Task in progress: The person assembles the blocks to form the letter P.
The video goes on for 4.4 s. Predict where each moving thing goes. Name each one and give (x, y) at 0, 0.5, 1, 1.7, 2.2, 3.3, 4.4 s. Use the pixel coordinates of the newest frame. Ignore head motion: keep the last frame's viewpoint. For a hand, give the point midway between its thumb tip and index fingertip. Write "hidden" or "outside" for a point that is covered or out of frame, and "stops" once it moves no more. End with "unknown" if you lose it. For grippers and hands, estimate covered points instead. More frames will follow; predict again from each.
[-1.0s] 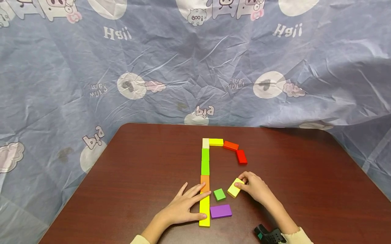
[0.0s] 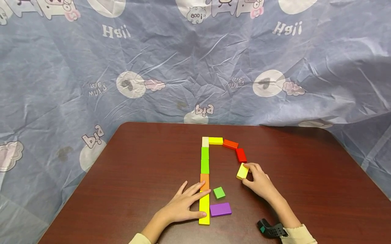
small green square block: (219, 192) (219, 192) (219, 192) (219, 192) (219, 181) (213, 175) (213, 175)
purple rectangular block: (221, 209) (221, 209) (221, 209) (221, 209) (221, 209) (221, 209) (232, 187)
right hand: (248, 172) (248, 171) (248, 171) (223, 191) (220, 182) (222, 181) (232, 188)

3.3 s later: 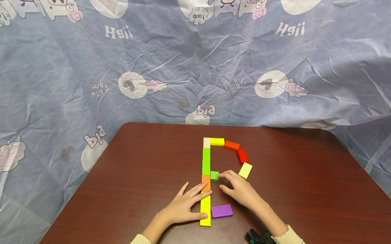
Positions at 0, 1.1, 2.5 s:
purple rectangular block: (222, 211) (233, 188) (228, 177)
right hand: (223, 182) (234, 189) (236, 176)

